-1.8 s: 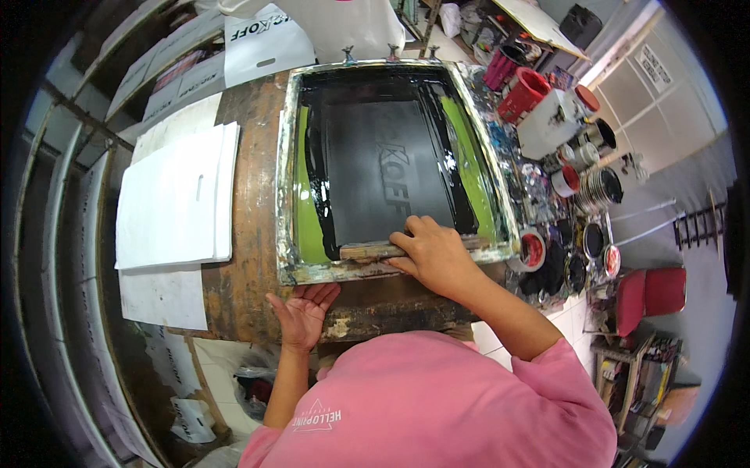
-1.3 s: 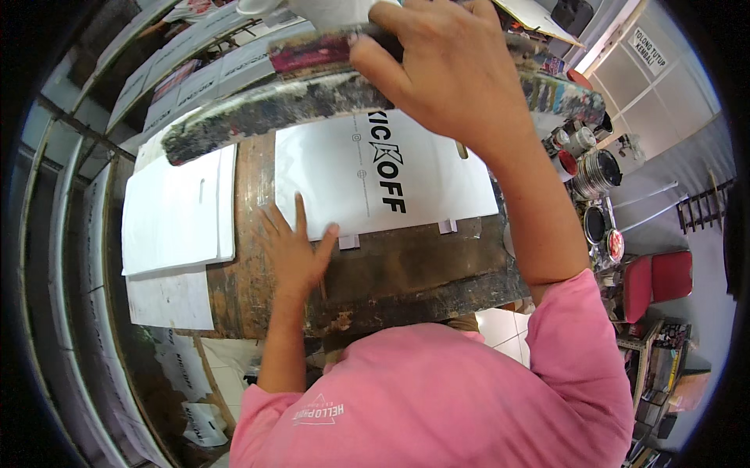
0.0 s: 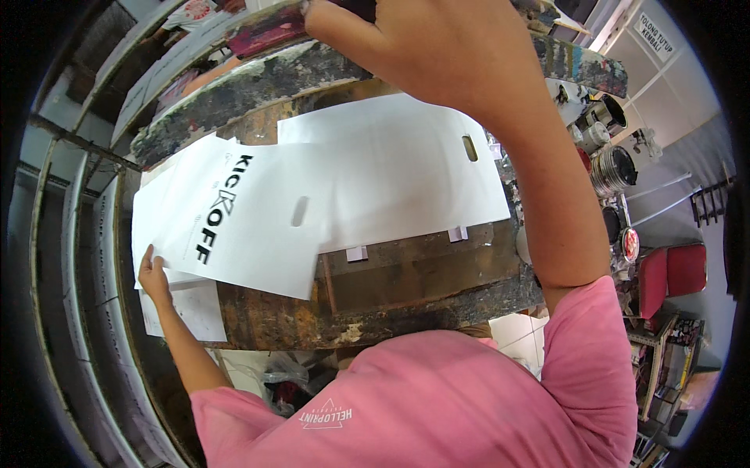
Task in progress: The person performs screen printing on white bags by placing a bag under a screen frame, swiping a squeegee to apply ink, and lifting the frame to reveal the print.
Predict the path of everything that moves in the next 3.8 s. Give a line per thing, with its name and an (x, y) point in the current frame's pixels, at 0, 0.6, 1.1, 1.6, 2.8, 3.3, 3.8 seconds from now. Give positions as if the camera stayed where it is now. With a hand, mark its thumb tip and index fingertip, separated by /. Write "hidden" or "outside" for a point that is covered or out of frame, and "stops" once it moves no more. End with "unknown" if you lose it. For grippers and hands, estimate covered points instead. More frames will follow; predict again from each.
wooden squeegee: (375, 14) (423, 216) (373, 77) (393, 177) (368, 38) (357, 18) outside
ink-stained screen printing frame: (375, 58) (384, 161) (389, 166) (388, 167) (368, 87) (370, 35) (338, 53)
white bag with handle slot: (238, 216) (203, 119) (203, 119) (203, 119) hidden hidden hidden
white bag with handle slot: (398, 170) (398, 170) (398, 170) (398, 170) (398, 170) (388, 156) (292, 195)
left hand: (158, 258)/(149, 249) (275, 290)/(320, 269) (294, 296)/(335, 286) (288, 294)/(335, 283) (353, 259)/(310, 233) (327, 205)/(301, 187) (203, 244)/(187, 233)
right hand: (330, 1)/(392, 13) (417, 222)/(405, 203) (357, 87)/(352, 76) (378, 193)/(378, 172) (315, 32)/(375, 49) outside/(383, 18) outside/(371, 15)

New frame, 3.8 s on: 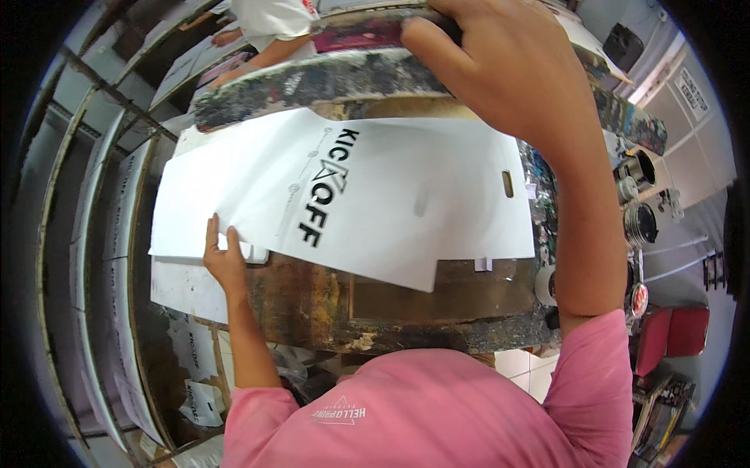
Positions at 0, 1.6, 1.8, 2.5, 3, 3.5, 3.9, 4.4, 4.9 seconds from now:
wooden squeegee: (451, 29) (422, 122) (428, 140) (455, 194) (462, 48) (438, 13) (451, 24) (459, 138) (430, 135)
ink-stained screen printing frame: (434, 80) (414, 185) (411, 185) (425, 162) (438, 103) (417, 67) (423, 81) (424, 138) (427, 182)
white bag with handle slot: (334, 199) (167, 147) (167, 147) (167, 147) hidden hidden hidden hidden hidden
white bag with handle slot: (475, 193) (475, 193) (475, 193) (475, 193) (475, 193) (392, 175) (275, 222) (217, 192) (217, 192)
left hand: (229, 228)/(215, 214) (325, 300)/(361, 289) (328, 294)/(365, 285) (265, 309)/(325, 244) (383, 263)/(340, 232) (290, 218)/(271, 195) (183, 233)/(174, 220) (277, 276)/(298, 207) (315, 290)/(350, 287)
right hand: (421, 15)/(467, 50) (406, 129)/(411, 116) (413, 149)/(425, 141) (426, 215)/(447, 180) (425, 46)/(465, 51) (429, 7)/(464, 32) (422, 28)/(458, 27) (434, 158)/(453, 89) (420, 143)/(413, 126)

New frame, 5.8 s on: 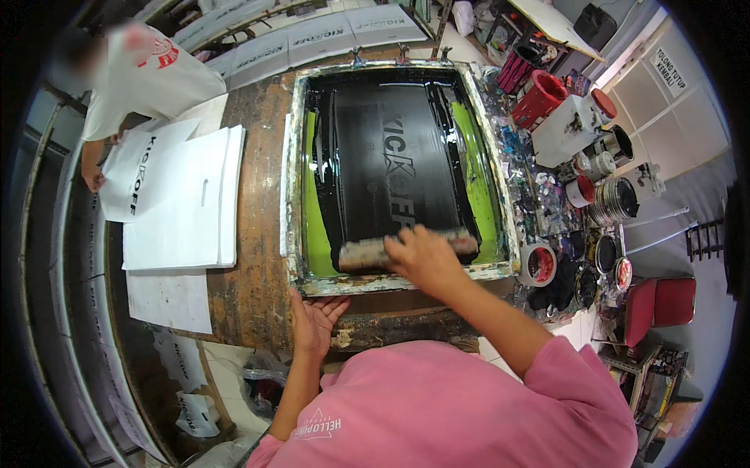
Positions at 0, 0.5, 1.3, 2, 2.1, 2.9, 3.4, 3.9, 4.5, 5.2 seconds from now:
wooden squeegee: (409, 249) (415, 254) (414, 35) outside (406, 0) (424, 247) (399, 215) (382, 111) (430, 214) outside
ink-stained screen printing frame: (396, 172) (403, 172) (392, 86) (378, 51) (388, 58) (394, 163) (395, 172) (394, 172) (393, 154) (389, 54)
white bag with handle slot: (375, 226) (375, 226) (375, 226) (279, 201) (251, 209) (159, 195) (159, 195) (159, 195) hidden hidden
left hand: (287, 288)/(322, 280) (264, 290)/(306, 273) (358, 247)/(312, 220) (181, 245)/(167, 230) (166, 249)/(153, 236) (251, 299)/(304, 268) (285, 301)/(323, 296) (286, 298)/(321, 290) (228, 319)/(283, 260) (354, 236)/(312, 208)
right hand: (391, 263)/(390, 240) (390, 272)/(399, 246) (374, 30)/(417, 25) outside/(419, 0) (372, 4)/(415, 4) (398, 264)/(408, 226) (383, 234)/(384, 210) (359, 123)/(372, 114) (397, 230)/(412, 195) outside

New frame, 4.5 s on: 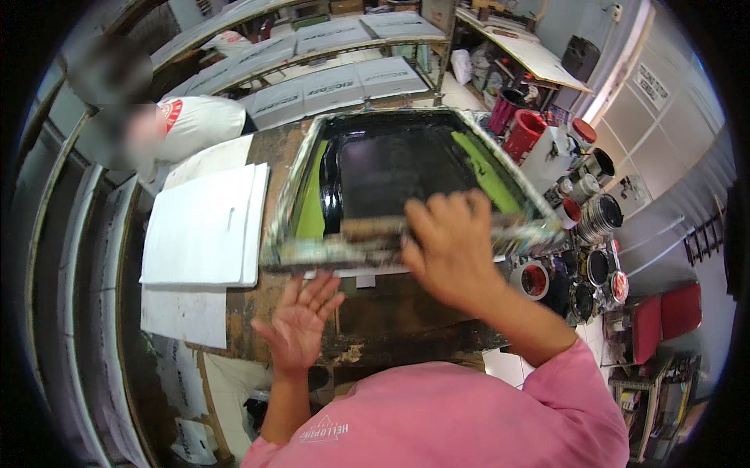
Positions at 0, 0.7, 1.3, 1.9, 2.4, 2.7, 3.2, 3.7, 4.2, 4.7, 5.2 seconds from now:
wooden squeegee: (430, 228) (412, 65) (404, 50) (437, 96) (407, 192) (394, 133) (408, 220) (421, 275) (431, 148) (414, 71) (421, 82)
ink-stained screen printing frame: (401, 181) (398, 106) (381, 93) (411, 123) (400, 204) (402, 207) (403, 210) (409, 201) (411, 160) (402, 109) (411, 117)
white bag with handle slot: (398, 177) (398, 177) (316, 228) (206, 136) (206, 136) (206, 136) (206, 136) hidden hidden hidden hidden
left hand: (255, 313)/(307, 270) (367, 258)/(331, 235) (228, 270)/(211, 252) (257, 243)/(243, 206) (307, 306)/(339, 303) (309, 313)/(339, 312) (307, 309)/(338, 309) (309, 301)/(339, 297) (355, 274)/(329, 239) (375, 285)/(336, 260) (378, 279)/(338, 255)
right hand: (404, 242)/(415, 213) (392, 65)/(421, 65) (394, 52)/(413, 41) (389, 103)/(422, 57) (402, 201)/(393, 184) (378, 142)/(377, 132) (392, 234)/(394, 215) (401, 289)/(408, 268) (393, 160)/(419, 147) (393, 76)/(422, 70) (386, 82)/(416, 78)

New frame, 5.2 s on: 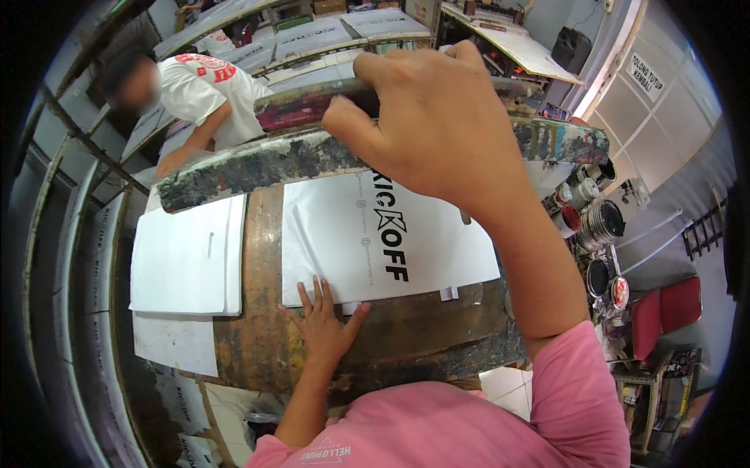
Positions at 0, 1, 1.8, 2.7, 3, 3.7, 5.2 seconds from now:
wooden squeegee: (393, 99) (359, 80) (411, 315) (392, 227) (417, 304) (420, 128) (397, 214)
ink-stained screen printing frame: (381, 146) (340, 138) (392, 224) (388, 219) (393, 217) (402, 165) (348, 203)
white bag with handle slot: (387, 240) (234, 269) (211, 178) (211, 178) (211, 178) hidden hidden
left hand: (364, 305)/(322, 280) (161, 294)/(145, 274) (281, 332)/(324, 325) (285, 336)/(323, 326) (280, 339)/(316, 322) (358, 311)/(317, 285) (272, 319)/(279, 267)
right hand: (345, 105)/(386, 93) (349, 90)/(377, 64) (393, 332)/(394, 308) (370, 239)/(384, 229) (392, 318)/(397, 298) (350, 145)/(393, 126) (397, 237)/(400, 183)

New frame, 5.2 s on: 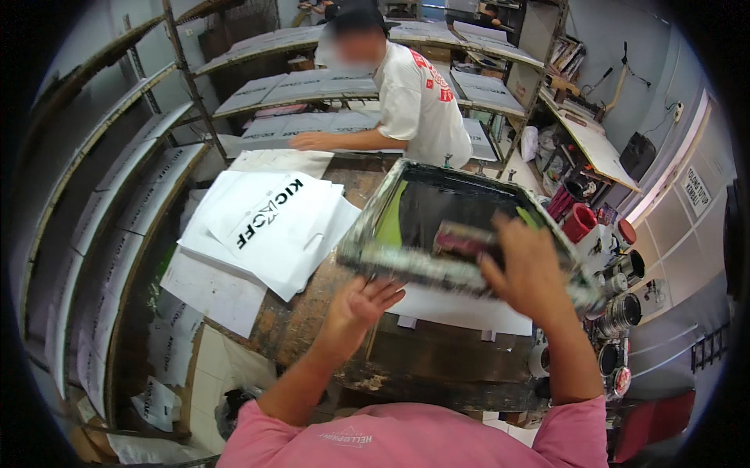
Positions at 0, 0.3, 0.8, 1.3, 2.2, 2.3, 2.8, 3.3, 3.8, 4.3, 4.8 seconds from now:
wooden squeegee: (492, 248) (471, 264) (468, 208) (457, 338) (511, 179) (509, 177) (504, 154) (508, 160) (500, 202) (453, 340) (463, 218)
ink-stained screen printing frame: (463, 228) (458, 259) (450, 259) (454, 259) (493, 209) (491, 206) (494, 179) (484, 188) (469, 213) (455, 261) (454, 267)
white bag with handle slot: (459, 308) (459, 308) (459, 308) (459, 308) (459, 308) (459, 308) (455, 255) (316, 254) (289, 235) stops
left hand: (367, 294)/(378, 259) (351, 325)/(378, 332) (347, 333)/(373, 340) (350, 326)/(376, 332) (410, 327)/(385, 292) (411, 327)/(385, 291) (364, 266)/(358, 249) (234, 251)/(227, 240) (350, 271)/(338, 230) (341, 326)/(375, 338) (342, 334)/(371, 340)
right hand: (488, 263)/(501, 227) (472, 274)/(466, 257) (452, 212)/(458, 204) (441, 346)/(446, 325) (504, 183)/(518, 178) (503, 179)/(518, 177) (506, 143)/(524, 161) (504, 164)/(516, 155) (496, 211)/(514, 170) (438, 351)/(442, 327) (444, 222)/(452, 214)

